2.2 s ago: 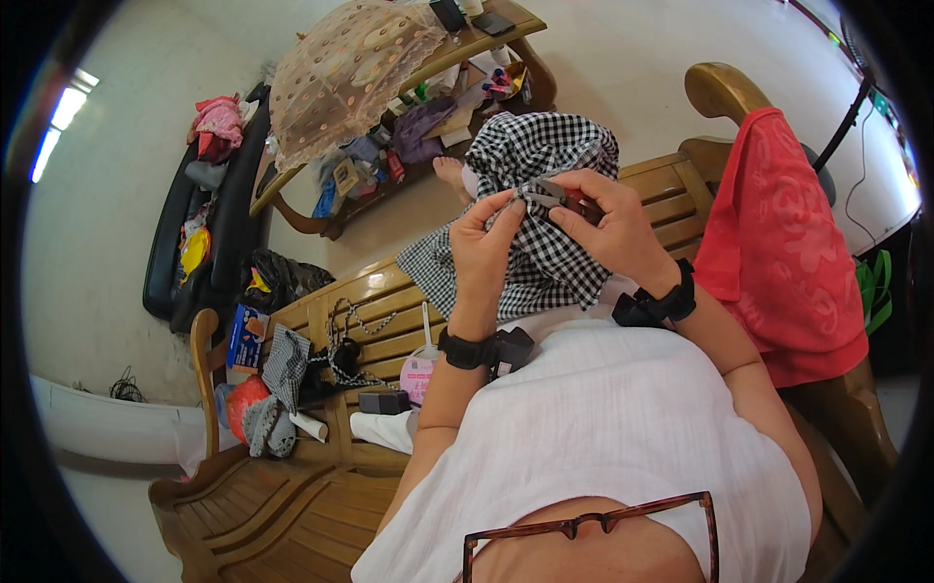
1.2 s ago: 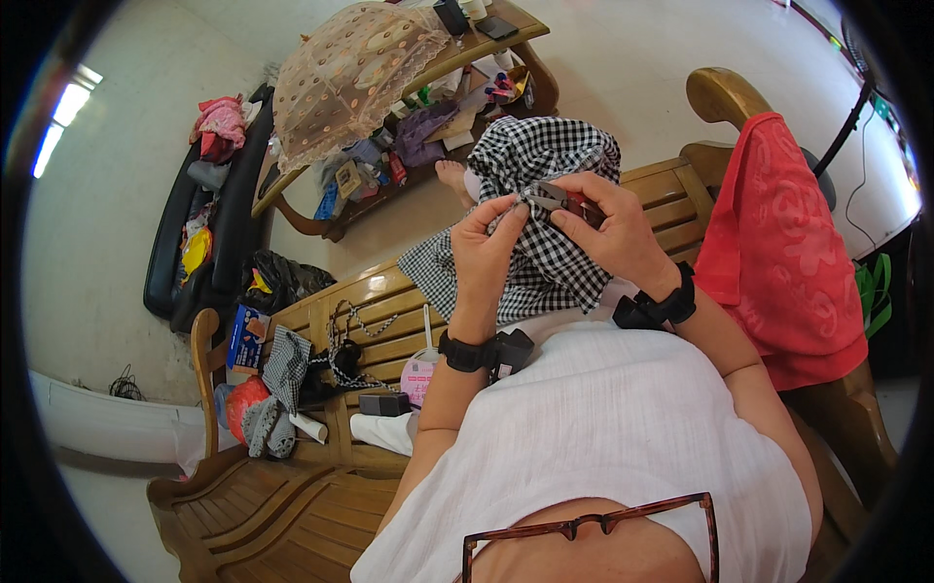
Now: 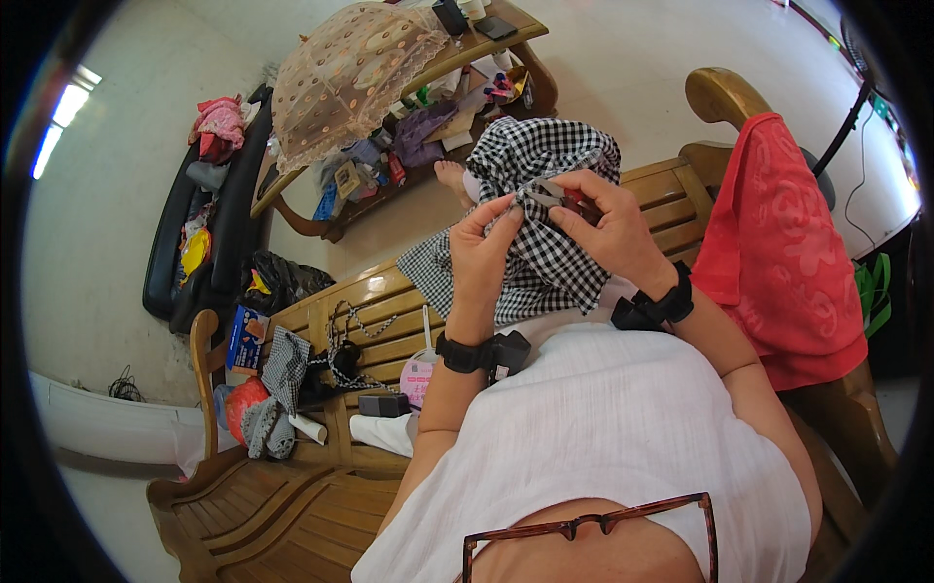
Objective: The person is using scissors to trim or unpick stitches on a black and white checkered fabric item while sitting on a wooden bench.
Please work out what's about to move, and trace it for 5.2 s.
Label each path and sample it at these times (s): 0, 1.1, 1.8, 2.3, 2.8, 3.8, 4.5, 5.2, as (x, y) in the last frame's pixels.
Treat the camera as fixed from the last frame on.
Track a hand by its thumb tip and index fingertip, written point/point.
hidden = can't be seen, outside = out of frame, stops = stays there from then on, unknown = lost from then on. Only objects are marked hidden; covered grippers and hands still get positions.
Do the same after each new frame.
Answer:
red-handled thread snips: (565, 200) (570, 184) (580, 160) (564, 167) (568, 173) (575, 205) (573, 192) (576, 204)
left hand: (515, 212)/(516, 195) (523, 219)/(527, 208) (514, 204)/(518, 183) (542, 221)/(540, 209) (537, 211)/(539, 198) (533, 209)/(537, 198) (548, 216)/(555, 211) (523, 203)/(532, 200)
right hand: (558, 215)/(556, 187) (561, 198)/(561, 163) (570, 177)/(563, 138) (556, 183)/(550, 149) (558, 189)/(558, 161) (576, 220)/(572, 191) (564, 207)/(561, 178) (576, 219)/(570, 190)

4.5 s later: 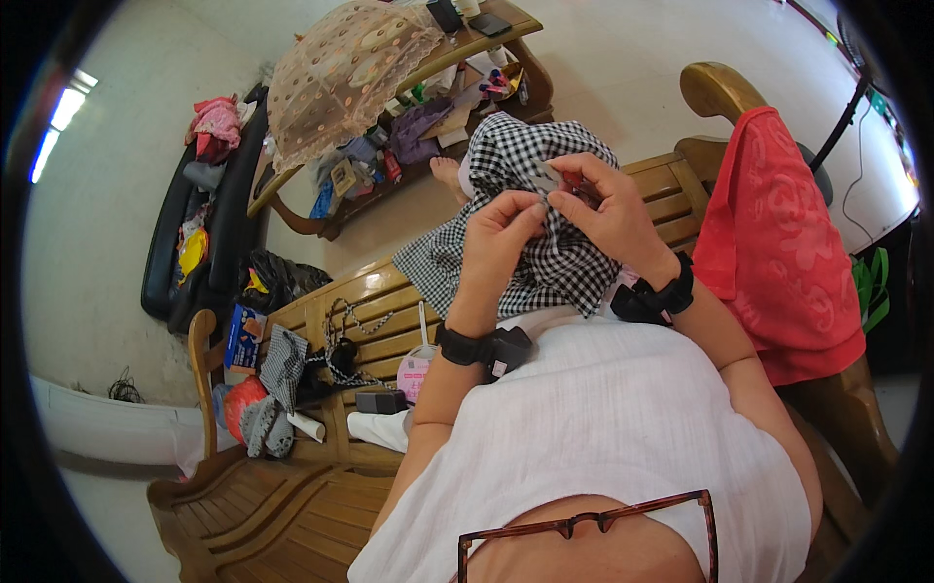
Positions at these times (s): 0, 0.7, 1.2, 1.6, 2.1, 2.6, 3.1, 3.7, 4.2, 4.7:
left hand: (544, 211)/(551, 206) (518, 198)/(527, 196) (519, 199)/(527, 199) (520, 201)/(530, 200) (520, 196)/(529, 197) (519, 198)/(528, 198) (520, 198)/(528, 201) (519, 199)/(530, 201) (517, 197)/(528, 192) (522, 207)/(523, 197)

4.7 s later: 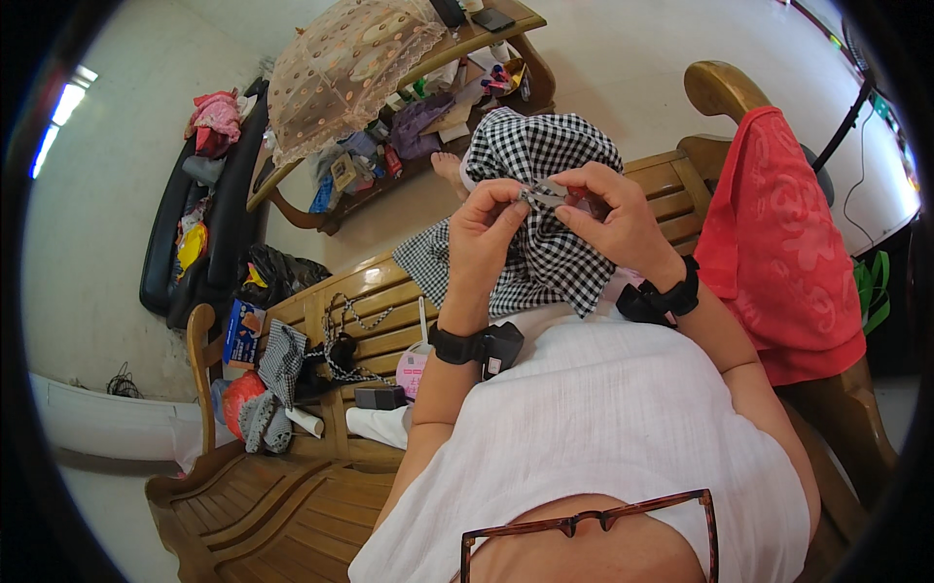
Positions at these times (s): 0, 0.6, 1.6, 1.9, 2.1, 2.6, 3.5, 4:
red-handled thread snips: (566, 197) (564, 198) (563, 196) (563, 196) (560, 194) (575, 177) (568, 191) (567, 194)
left hand: (524, 204)/(525, 194) (524, 207)/(525, 197) (524, 202)/(526, 191) (524, 207)/(527, 197) (528, 206)/(530, 199) (543, 209)/(544, 203) (533, 205)/(529, 193) (525, 193)/(522, 193)
right hand: (565, 214)/(560, 187) (564, 214)/(558, 186) (563, 209)/(556, 184) (564, 210)/(557, 183) (557, 207)/(553, 181) (561, 193)/(559, 159) (551, 205)/(556, 195) (549, 206)/(557, 198)

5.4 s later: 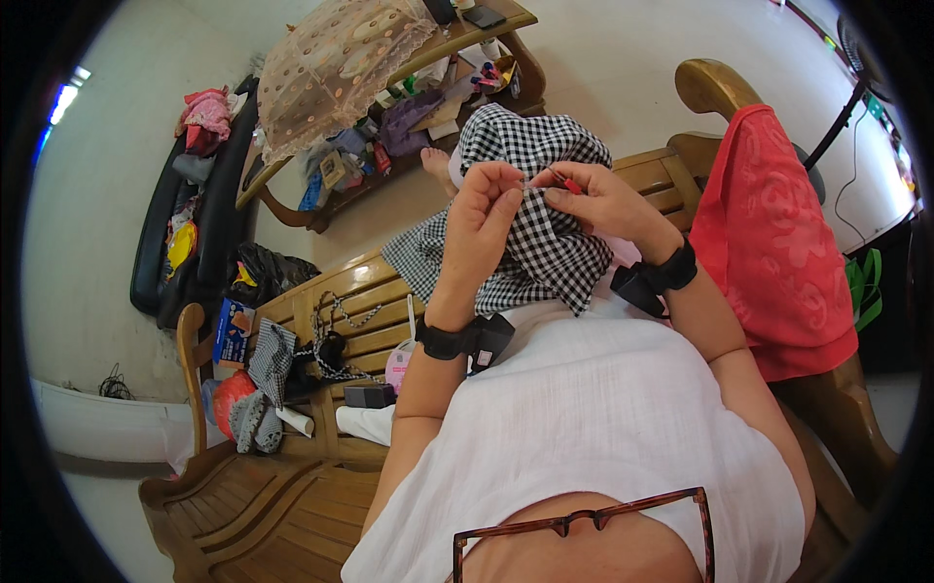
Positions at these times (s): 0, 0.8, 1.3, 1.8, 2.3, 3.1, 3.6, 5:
red-handled thread snips: (569, 184) (573, 195) (570, 195) (557, 188) (579, 164) (580, 182) (568, 191) (574, 155)
left hand: (518, 191)/(516, 176) (519, 198)/(515, 164) (516, 197)/(506, 156) (532, 203)/(521, 161) (533, 206)/(532, 181) (529, 199)/(534, 181) unknown
right hand: (547, 199)/(536, 193) (574, 211)/(574, 181) (570, 210)/(570, 181) (554, 204)/(557, 172) (563, 182)/(554, 149) (572, 199)/(568, 167) (569, 205)/(565, 174) (551, 179)/(551, 164)

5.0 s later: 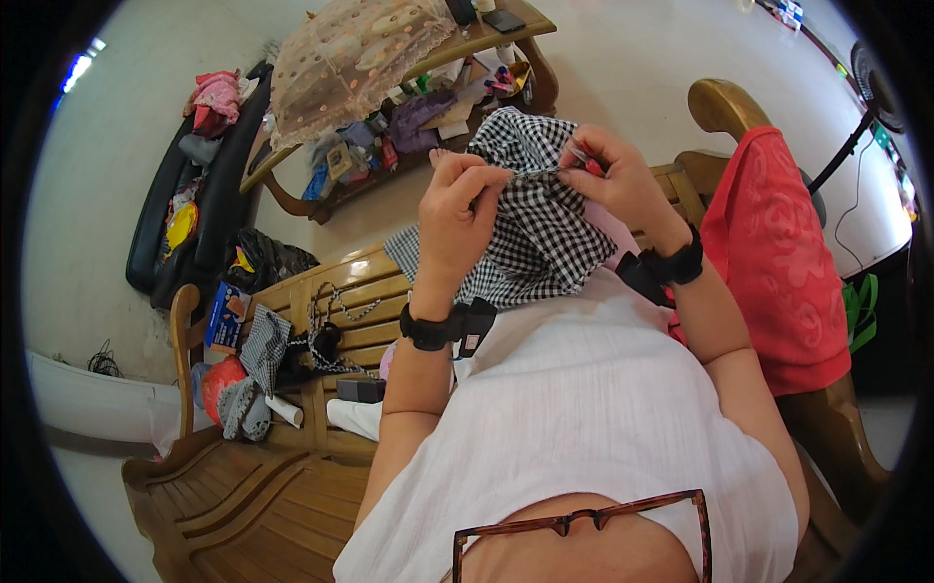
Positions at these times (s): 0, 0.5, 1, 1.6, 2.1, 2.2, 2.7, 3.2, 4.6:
black and white checkered garment: (531, 214) (538, 216) (514, 206) (541, 203) (526, 204) (526, 206) (526, 218) (530, 219) (530, 208)
red-handled thread snips: (588, 162) (571, 208) (590, 202) (563, 122) (577, 136) (576, 142) (565, 195) (569, 196) (588, 159)
left hand: (503, 190)/(505, 180) (535, 222)/(540, 215) (483, 171)/(484, 150) (540, 194)/(538, 207) (501, 206)/(511, 202) (501, 207)/(514, 203) (513, 211)/(532, 194) stops
right hand: (564, 183)/(565, 169) (567, 195)/(564, 182) (556, 205)/(550, 187) (557, 148)/(531, 119) (559, 157)/(551, 150) (557, 165)/(551, 157) (561, 208)/(552, 171) (570, 209)/(557, 181) (581, 168)/(571, 144)

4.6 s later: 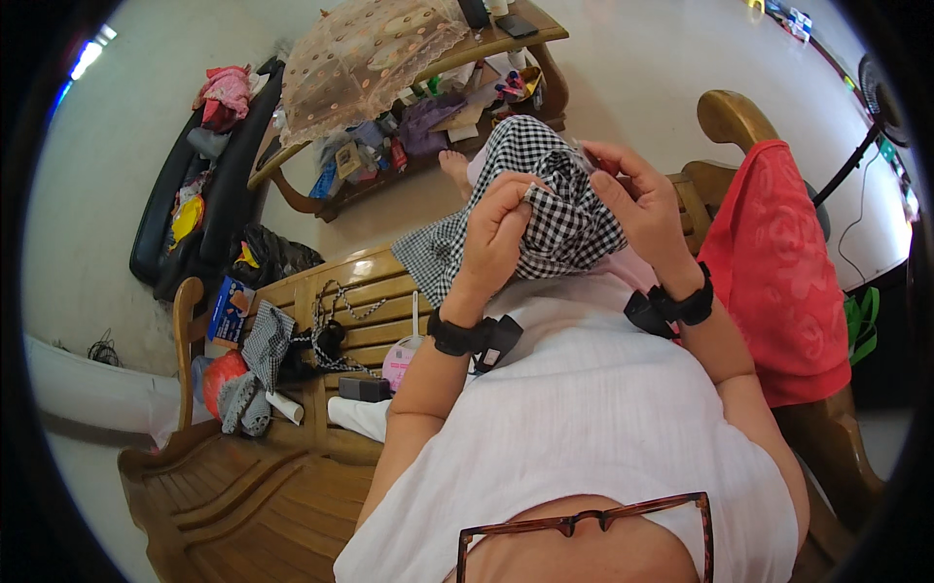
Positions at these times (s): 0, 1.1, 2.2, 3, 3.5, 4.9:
red-handled thread snips: (601, 168) (575, 207) (580, 206) (569, 208) (578, 209) (578, 212)
left hand: (525, 211)/(542, 198) (537, 217)/(538, 215) (537, 219)/(539, 213) (537, 216)/(540, 208) (533, 214)/(538, 210) (531, 221)/(534, 217)
right hand: (595, 176)/(585, 153) (569, 219)/(563, 192) (575, 219)/(566, 191) (561, 217)/(555, 187) (571, 222)/(565, 194) (572, 225)/(564, 195)

